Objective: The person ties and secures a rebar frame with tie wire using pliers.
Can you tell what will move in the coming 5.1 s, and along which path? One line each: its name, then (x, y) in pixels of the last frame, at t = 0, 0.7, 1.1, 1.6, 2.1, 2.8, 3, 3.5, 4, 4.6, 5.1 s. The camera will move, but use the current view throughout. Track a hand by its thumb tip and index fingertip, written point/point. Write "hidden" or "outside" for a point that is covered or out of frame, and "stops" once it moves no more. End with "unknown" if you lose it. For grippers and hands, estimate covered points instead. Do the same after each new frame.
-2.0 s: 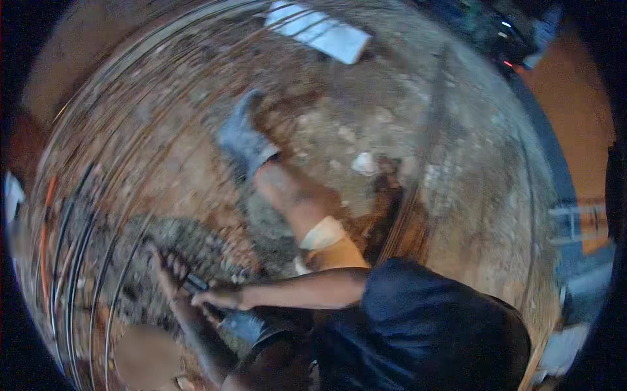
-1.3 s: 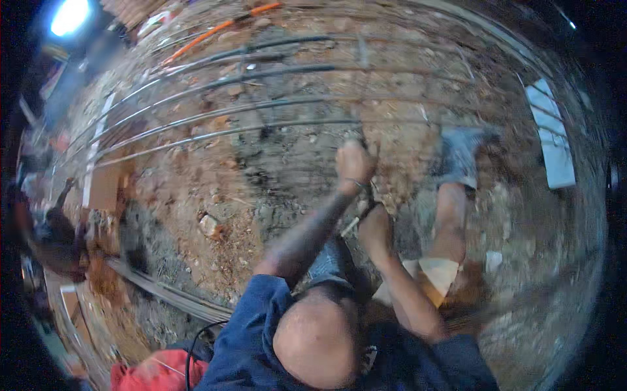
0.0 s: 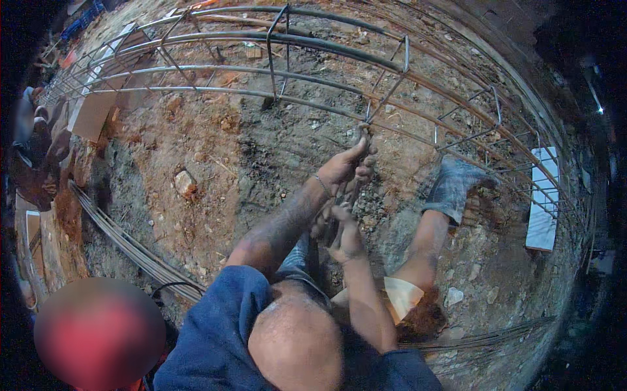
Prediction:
long steel tying pliers: (353, 178) (351, 183) (356, 168) (356, 167) (339, 187) (346, 177) (333, 175) (323, 166) (319, 167) (325, 169) (319, 164)
left hand: (361, 137)/(372, 150) (349, 149)/(369, 162) (384, 164)/(363, 168) (371, 164)/(356, 164) (334, 134)/(346, 153) (336, 127)/(328, 124) (335, 126)/(328, 124) (332, 125)/(328, 122) (335, 128)/(334, 121) (334, 127)/(331, 123) (329, 129)/(327, 126)
right hand: (337, 207)/(327, 212) (338, 217)/(330, 215) (339, 210)/(343, 212) (332, 216)/(341, 210) (339, 231)/(327, 222) (336, 223)/(329, 207) (319, 220)/(314, 205) (300, 206)/(303, 193) (322, 170)/(325, 165) (323, 182)/(333, 173) (317, 176)/(331, 167)

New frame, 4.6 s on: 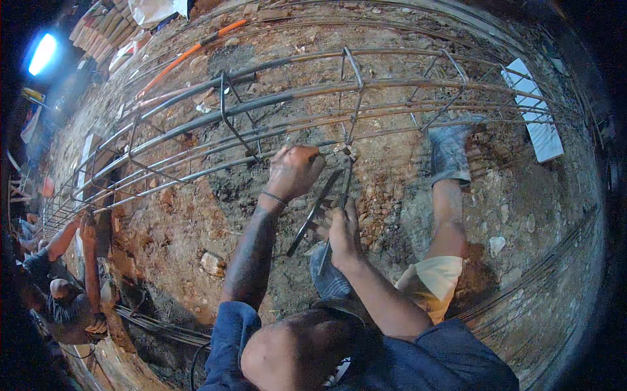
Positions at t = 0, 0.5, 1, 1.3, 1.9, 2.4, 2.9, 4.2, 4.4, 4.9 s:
long steel tying pliers: (331, 197) (324, 196) (336, 203) (363, 217) (358, 221) (349, 222) (320, 205) (328, 189) stops
left hand: (321, 160)/(317, 156) (318, 163)/(314, 160) (324, 161)/(319, 159) (332, 164)/(316, 172) (334, 152)/(328, 151) (325, 146)/(318, 146) (330, 147)/(325, 143) (310, 212)/(330, 236) (312, 213)/(322, 239) (317, 209)/(321, 237)
right hand: (335, 210)/(340, 198) (327, 208)/(335, 193) (332, 214)/(345, 203) (357, 231)/(367, 223) (347, 241)/(360, 230) (341, 226)/(344, 221) (321, 212)/(334, 198) (335, 164)/(316, 187) (327, 162)/(315, 188) (304, 169)/(308, 196)

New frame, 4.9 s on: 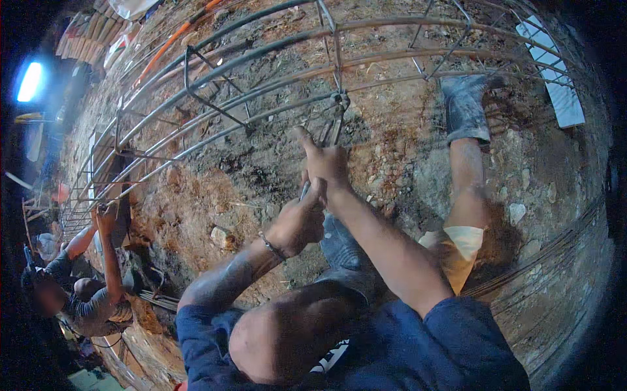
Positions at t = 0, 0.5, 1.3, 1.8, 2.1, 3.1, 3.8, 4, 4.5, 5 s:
long steel tying pliers: (323, 156) (325, 156) (308, 151) (297, 151) (321, 182) (386, 220) (382, 219) (384, 215) (383, 226) (404, 210)
left hand: (311, 177)/(318, 207) (311, 185)/(319, 212) (268, 173)/(283, 197) (281, 187)/(285, 194) (310, 221)/(313, 219) (349, 100)/(344, 93) (357, 86)/(361, 80) (346, 121)/(339, 105) (377, 197)/(383, 171) (367, 176)/(365, 176)
right hand: (295, 133)/(303, 163) (301, 143)/(302, 164) (303, 126)/(287, 136) (275, 148)/(294, 150) (305, 192)/(315, 187) (383, 207)/(373, 200) (386, 209)/(371, 200) (379, 218)/(370, 217) (389, 233)/(376, 228) (410, 180)/(415, 163)

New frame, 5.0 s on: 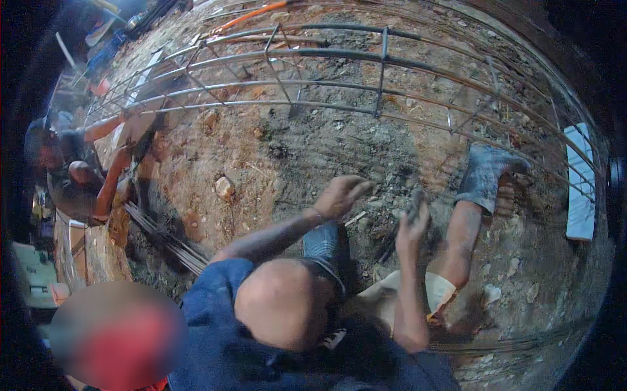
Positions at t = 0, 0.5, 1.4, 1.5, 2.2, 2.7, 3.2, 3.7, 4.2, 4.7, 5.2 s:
piece of thin tie wire: hidden (317, 205) (288, 110) (291, 92) (289, 88) (287, 85) (286, 59) (293, 57) (271, 63) (283, 64) (281, 64)
left hand: (367, 188)/(365, 188) (308, 208)/(313, 216) (200, 220)/(206, 213) (218, 231)/(227, 210) (253, 65)/(240, 63) (251, 81)/(245, 71) (289, 47)/(292, 38) (280, 47)/(282, 44) (261, 67)/(265, 60) (267, 64)/(265, 54) (269, 65)/(267, 60)
right hand: (402, 212)/(414, 201) (354, 178)/(344, 158) (304, 96)/(292, 101) (308, 85)/(295, 93) (311, 81)/(309, 86) (293, 94)/(289, 100) (305, 69)/(301, 63) (302, 72)/(296, 70) (275, 69)/(277, 65) (293, 71)/(298, 64) (284, 71)/(289, 68)

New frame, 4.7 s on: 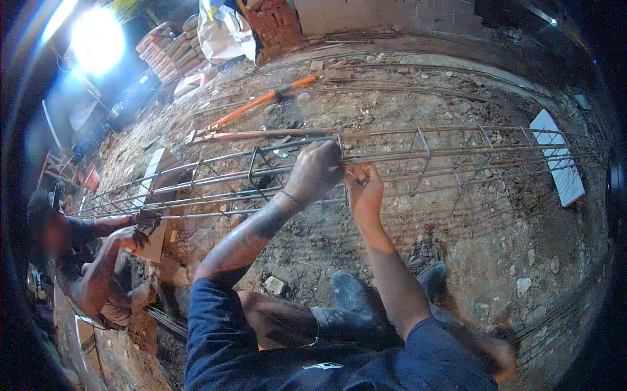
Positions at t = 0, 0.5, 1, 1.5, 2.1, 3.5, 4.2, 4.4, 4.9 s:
piece of thin tie wire: (345, 166) (342, 167) (333, 162) (336, 165) (340, 168) (339, 164) (340, 158) (339, 157) (348, 171)
left hand: (337, 168)/(334, 160) (336, 169)/(334, 165) (335, 158)/(323, 150) (337, 159)/(333, 163) (335, 160)/(333, 159) (339, 163)/(334, 157) (335, 162)/(336, 158) (336, 156)/(335, 150) (336, 169)/(338, 165)
right hand: (350, 171)/(351, 164) (343, 172)/(343, 168) (342, 155)/(344, 167) (345, 163)/(347, 171) (345, 171)/(346, 172) (351, 181)/(347, 177) (347, 153)/(347, 165) (348, 158)/(346, 167) (353, 179)/(350, 174)

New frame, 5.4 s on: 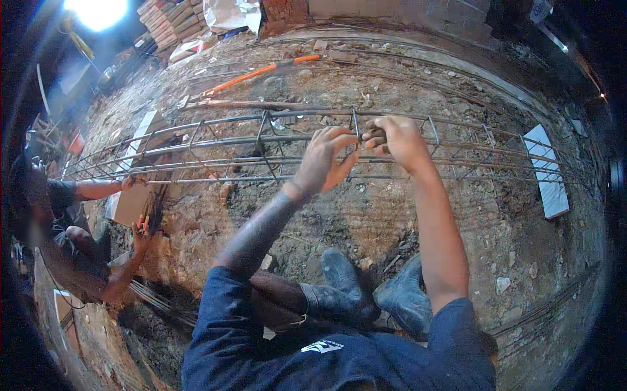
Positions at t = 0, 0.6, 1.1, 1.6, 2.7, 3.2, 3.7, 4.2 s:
long steel tying pliers: hidden hidden hidden hidden (434, 220) (411, 187) (403, 183) (404, 183)
piece of thin tie wire: (360, 140) (353, 137) (357, 141) (336, 152) (345, 153) (349, 150) stops
left hand: (353, 153)/(355, 139) (350, 135)/(347, 137) (342, 156)/(349, 146) (329, 154)/(331, 148) (333, 152)/(343, 154) (339, 155)/(349, 159) stops
right hand: (375, 124)/(367, 128) (355, 149)/(364, 141) (361, 143)/(360, 135) (439, 252)/(444, 248) (439, 246)/(441, 244) (440, 219)/(426, 195) (436, 210)/(422, 191) (435, 213)/(422, 196)

